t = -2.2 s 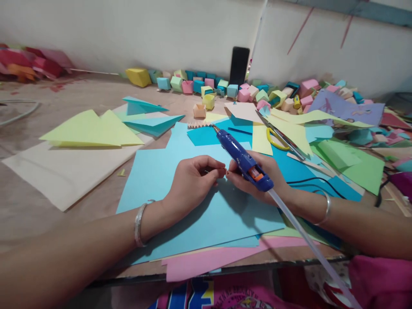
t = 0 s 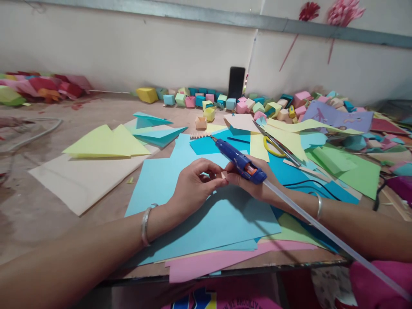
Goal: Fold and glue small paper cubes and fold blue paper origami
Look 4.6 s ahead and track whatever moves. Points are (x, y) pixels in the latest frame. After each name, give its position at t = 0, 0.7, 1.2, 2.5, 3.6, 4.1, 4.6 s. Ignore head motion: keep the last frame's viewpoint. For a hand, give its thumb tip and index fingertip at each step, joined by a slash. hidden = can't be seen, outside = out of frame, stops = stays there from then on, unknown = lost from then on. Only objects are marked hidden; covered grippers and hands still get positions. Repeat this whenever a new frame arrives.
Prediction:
blue hot glue gun: (239, 160) (244, 141) (245, 140) (242, 143) (245, 142) (248, 142) (254, 167)
peach zigzag paper spring: (200, 136) (200, 136) hidden hidden (184, 186) (163, 159) (179, 161)
small peach paper box: (201, 123) (201, 123) (200, 122) (201, 132) (195, 180) stops
small yellow paper box: (209, 114) (209, 114) (209, 114) (209, 121) (209, 168) stops
left hand: (228, 179)/(221, 178) (219, 173)/(223, 165) (209, 134)/(206, 131) (196, 128)/(200, 129) (196, 188)/(192, 182) (165, 167)/(180, 159) (184, 164)/(187, 166)
right hand: (226, 180)/(228, 173) (234, 152)/(239, 158) (236, 150)/(237, 156) (235, 152)/(239, 157) (236, 154)/(236, 158) (239, 150)/(239, 155) (234, 185)/(247, 186)

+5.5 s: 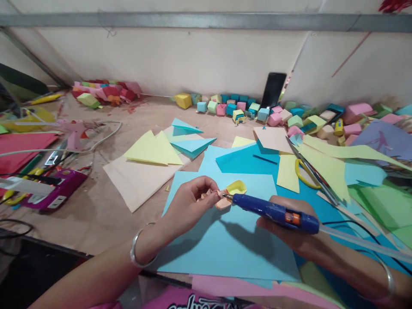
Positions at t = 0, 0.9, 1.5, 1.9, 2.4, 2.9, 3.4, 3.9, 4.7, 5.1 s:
blue hot glue gun: (275, 213) (272, 214) (284, 200) (287, 199) (284, 204) (282, 210) (286, 210) (292, 214) (304, 221) (315, 212)
peach zigzag paper spring: (218, 194) (218, 195) (208, 191) hidden hidden hidden hidden (212, 197) stops
left hand: (226, 192)/(219, 198) (228, 193)/(220, 199) (214, 192)/(218, 195) (214, 192)/(218, 200) (224, 193)/(218, 202) (219, 190)/(215, 199) (215, 182)/(216, 183) (187, 200)/(214, 182) (244, 246)/(260, 252) (241, 230)/(255, 241)
right hand: (254, 220)/(273, 227) (254, 219)/(270, 228) (262, 206)/(271, 215) (265, 201)/(278, 212) (260, 205)/(271, 219) (261, 209)/(273, 221) (264, 212)/(276, 224) unknown

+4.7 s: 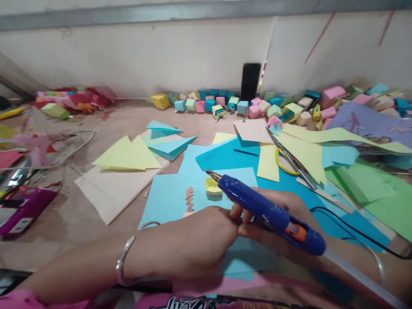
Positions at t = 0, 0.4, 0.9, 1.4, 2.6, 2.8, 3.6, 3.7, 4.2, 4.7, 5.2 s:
blue hot glue gun: (270, 214) (281, 203) (274, 185) (279, 168) (274, 161) (271, 169) (254, 197) (251, 201) (251, 204) (252, 203) (265, 181)
small peach paper box: (188, 215) (188, 215) (188, 215) (188, 215) (188, 215) (188, 215) (180, 220) (180, 220) (178, 222) (179, 221) (182, 220)
left hand: (221, 246)/(237, 250) (217, 230)/(232, 239) (221, 199)/(233, 197) (216, 190)/(229, 183) (181, 199)/(190, 189) (179, 191)/(186, 185) (200, 204)/(199, 197) (202, 205)/(200, 198) (204, 205)/(202, 199) (203, 204)/(201, 199) (199, 199)/(197, 193)
right hand: (241, 233)/(246, 228) (248, 211)/(251, 207) (244, 201)/(247, 197) (257, 182)/(258, 179) (259, 169)/(264, 169) (255, 177)/(258, 174) (236, 214)/(251, 216) (234, 215)/(252, 218) (237, 213)/(253, 220) (237, 213)/(254, 221) (243, 192)/(254, 197)

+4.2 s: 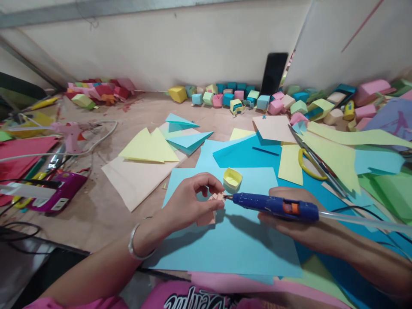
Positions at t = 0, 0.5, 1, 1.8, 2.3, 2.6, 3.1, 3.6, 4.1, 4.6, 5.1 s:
blue hot glue gun: (275, 205) (276, 205) (293, 183) (287, 163) (286, 163) (286, 166) (283, 169) (272, 176) (276, 175) stops
peach zigzag paper spring: (216, 199) (216, 198) (213, 194) hidden hidden (234, 174) (236, 172) (234, 174) (237, 172) (239, 174) hidden
small yellow paper box: (232, 179) (232, 179) (232, 179) (232, 179) (232, 179) (236, 178) (238, 176) (237, 174) (238, 175) (241, 178) (241, 182)
left hand: (224, 201)/(222, 195) (223, 200)/(221, 195) (220, 195)/(218, 189) (231, 171)/(232, 178) (229, 173)/(239, 177) (233, 170)/(233, 176) (232, 171)/(238, 168) (226, 170)/(228, 171) (235, 168)/(239, 172) (235, 172)/(237, 175) (229, 176)/(232, 182)
right hand: (259, 213)/(276, 222) (260, 213)/(278, 224) (268, 192)/(278, 198) (272, 171)/(286, 169) (272, 172)/(284, 170) (271, 172)/(283, 171) (271, 175)/(280, 172) (259, 185)/(264, 172) (262, 182)/(267, 173) stops

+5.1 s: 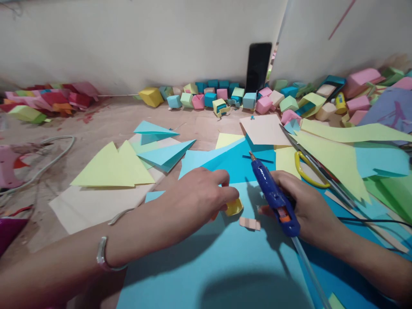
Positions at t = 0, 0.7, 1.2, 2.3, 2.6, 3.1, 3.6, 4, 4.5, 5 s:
left hand: (218, 201)/(223, 207) (230, 217)/(222, 218) (226, 222)/(222, 223) (232, 214)/(232, 216) (231, 209)/(230, 212) (232, 207)/(227, 212) (234, 206)/(229, 212) (232, 204)/(233, 211) (231, 201)/(229, 209) (228, 207)/(222, 213)

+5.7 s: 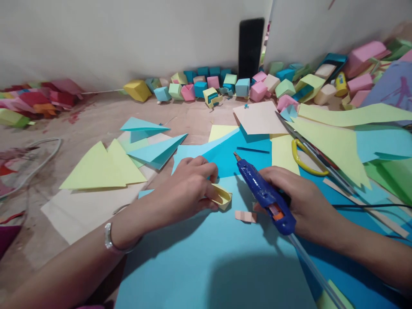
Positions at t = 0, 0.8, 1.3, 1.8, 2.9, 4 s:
small yellow paper box: (221, 197) (232, 209) (230, 207) (234, 210) (235, 214) (237, 213)
left hand: (219, 207)/(214, 206) (225, 205)/(220, 208) (223, 211)/(226, 212) (221, 204)/(224, 210) (225, 211)/(226, 217) (226, 211)/(224, 216)
right hand: (256, 201)/(258, 192) (256, 202)/(264, 192) (256, 203)/(261, 193) (253, 208)/(259, 195) (253, 211)/(255, 196) (252, 212)/(258, 197)

